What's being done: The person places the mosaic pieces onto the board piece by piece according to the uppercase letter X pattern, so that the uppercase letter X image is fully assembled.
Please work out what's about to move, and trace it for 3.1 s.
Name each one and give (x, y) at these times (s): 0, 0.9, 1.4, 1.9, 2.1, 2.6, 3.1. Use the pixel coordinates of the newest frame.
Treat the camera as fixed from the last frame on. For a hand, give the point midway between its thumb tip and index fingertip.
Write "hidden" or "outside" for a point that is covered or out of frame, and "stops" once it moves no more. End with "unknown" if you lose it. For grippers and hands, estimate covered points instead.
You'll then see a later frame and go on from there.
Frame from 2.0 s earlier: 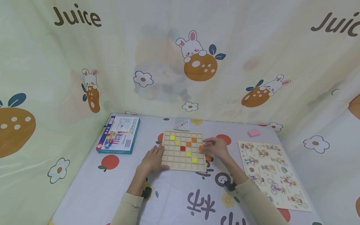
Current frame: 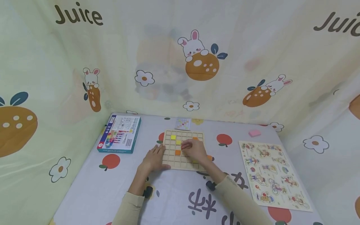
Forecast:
orange square mosaic tile: (210, 157) (210, 157) (209, 156) (200, 150) (194, 150) (183, 153) (174, 157)
right hand: (188, 146) (215, 151) (216, 151) (206, 144) (200, 145) (190, 148) (182, 150)

